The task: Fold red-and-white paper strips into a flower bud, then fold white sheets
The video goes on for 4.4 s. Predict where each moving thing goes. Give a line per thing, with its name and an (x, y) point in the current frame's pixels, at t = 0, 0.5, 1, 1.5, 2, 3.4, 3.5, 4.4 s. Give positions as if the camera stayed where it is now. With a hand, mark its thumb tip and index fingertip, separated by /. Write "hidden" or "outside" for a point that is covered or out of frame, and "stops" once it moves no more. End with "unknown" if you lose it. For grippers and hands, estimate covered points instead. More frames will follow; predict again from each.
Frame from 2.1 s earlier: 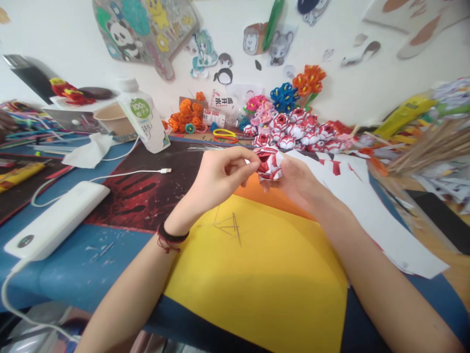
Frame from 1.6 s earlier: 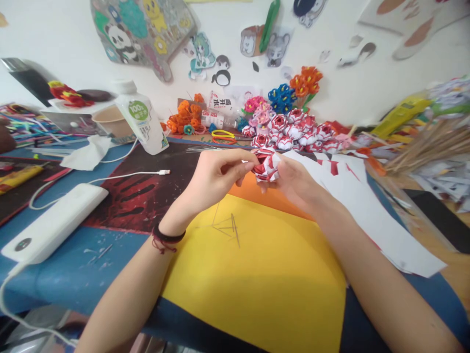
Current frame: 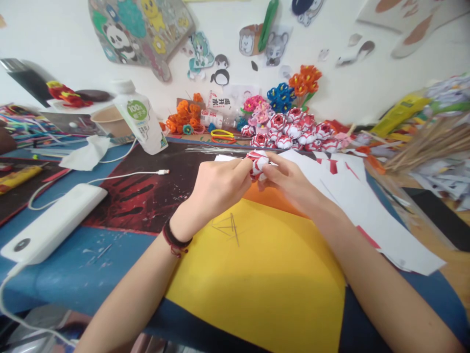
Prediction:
red-and-white paper flower bud: (257, 165) (258, 166) (265, 163) stops
left hand: (248, 170)/(242, 181) (246, 170)/(243, 184) (250, 164)/(256, 164) (252, 164)/(256, 164) (253, 163)/(256, 164) (255, 169)/(253, 171) (259, 168)/(255, 170) (265, 167)/(257, 166)
right hand: (263, 164)/(251, 159) (265, 164)/(251, 161) (275, 156)/(260, 163) (274, 157)/(258, 163) (275, 157)/(260, 166) (274, 160)/(255, 161) (277, 158)/(257, 163) (278, 156)/(259, 165)

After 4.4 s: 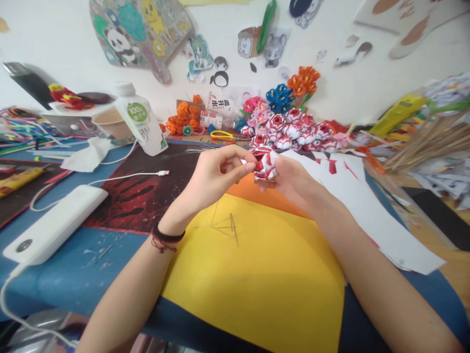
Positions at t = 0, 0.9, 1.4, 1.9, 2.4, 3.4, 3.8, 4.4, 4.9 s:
left hand: (263, 167)/(255, 166) (251, 164)/(251, 167) (250, 156)/(248, 160) (247, 164)/(247, 165) (246, 168)/(248, 169) (251, 164)/(251, 168) (254, 167)/(252, 170) stops
right hand: (276, 157)/(257, 166) (271, 156)/(254, 159) (278, 157)/(253, 154) (279, 157)/(256, 159) (272, 159)/(254, 155) (275, 156)/(256, 163) (276, 154)/(257, 166) (275, 157)/(258, 162) (276, 158)/(258, 161)

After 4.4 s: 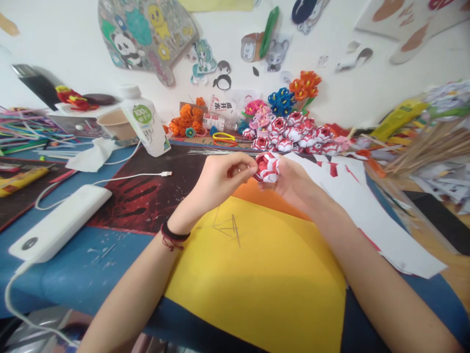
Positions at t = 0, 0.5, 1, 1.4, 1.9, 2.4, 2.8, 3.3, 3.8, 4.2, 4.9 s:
red-and-white paper flower bud: (267, 168) (267, 168) (264, 165) (259, 167) (265, 165) (268, 163) (268, 163) (268, 163) (266, 167) (262, 165) (240, 156)
left hand: (257, 169)/(256, 171) (258, 171)/(255, 173) (255, 168)/(253, 171) (254, 158)/(248, 162) (260, 162)/(252, 161) (266, 169)/(248, 163) (264, 166)/(250, 167) (258, 157)/(244, 158) (271, 189)/(272, 139) (267, 182)/(266, 139) (244, 163)/(237, 137)
right hand: (278, 160)/(261, 164) (278, 161)/(261, 163) (266, 176)/(257, 148) (273, 167)/(252, 169) (282, 165)/(253, 156) (283, 165)/(258, 144) (283, 164)/(259, 146) (290, 158)/(260, 162) (285, 169)/(262, 170) (281, 168)/(262, 173) (269, 168)/(261, 164)

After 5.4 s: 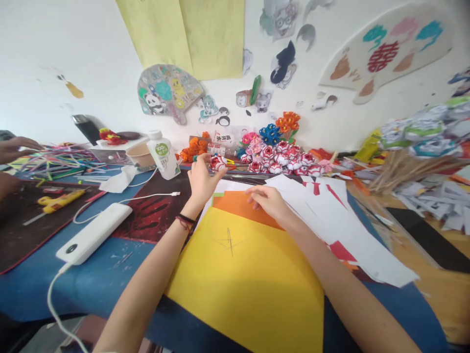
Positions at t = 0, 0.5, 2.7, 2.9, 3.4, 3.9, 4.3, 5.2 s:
red-and-white paper flower bud: (217, 163) (241, 159) (242, 166) stops
left hand: (222, 168)/(210, 156) (245, 162)/(237, 150) (222, 188)/(230, 191) (225, 188)/(230, 193) (227, 190)/(230, 194) (227, 191)/(230, 195) (223, 187)/(228, 188) (214, 214)/(216, 210)
right hand: (254, 197)/(245, 194) (246, 202)/(237, 203) (256, 284)/(251, 268) (277, 185)/(275, 170) (298, 188)/(292, 181) (294, 190)/(290, 182) (295, 188)/(289, 181) (368, 187)/(370, 182)

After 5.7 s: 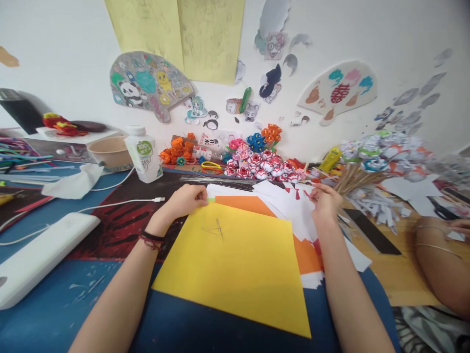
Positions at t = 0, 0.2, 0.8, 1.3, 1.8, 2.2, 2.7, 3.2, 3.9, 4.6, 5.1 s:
yellow paper sheet: (236, 255) (238, 234) (239, 224) (240, 222) (244, 220) stops
bunch of short thin wires: (217, 229) (217, 229) (217, 229) (217, 229) (217, 229) (220, 211) (219, 209) (218, 210) (223, 210) (222, 210) (226, 212)
left hand: (207, 203)/(204, 202) (201, 196)/(198, 196) (202, 192)/(197, 192) (203, 191)/(198, 191) (215, 199)/(214, 192) (214, 217)/(215, 209) (211, 208)/(209, 207) (209, 213)/(209, 216) (221, 211)/(220, 207) (216, 204)/(218, 207) (225, 208)/(223, 210)
right hand: (315, 189)/(313, 187) (296, 191)/(293, 187) (268, 197)/(270, 185) (275, 195)/(277, 185) (272, 199)/(271, 195) (272, 199)/(271, 194) (272, 199)/(270, 194) (272, 199)/(270, 195) stops

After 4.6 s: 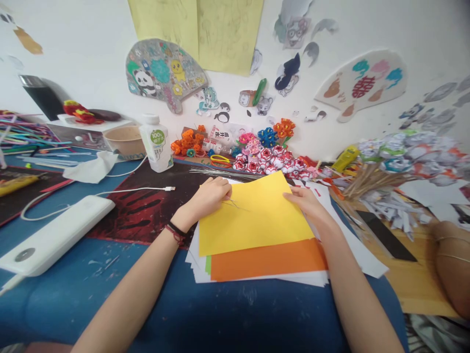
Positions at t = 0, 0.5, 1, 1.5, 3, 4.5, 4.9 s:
left hand: (225, 195)/(227, 199) (234, 200)/(232, 202) (231, 198)/(229, 203) (240, 208)/(238, 209) (235, 198)/(240, 195) (226, 207)/(229, 202) (224, 206)/(223, 209)

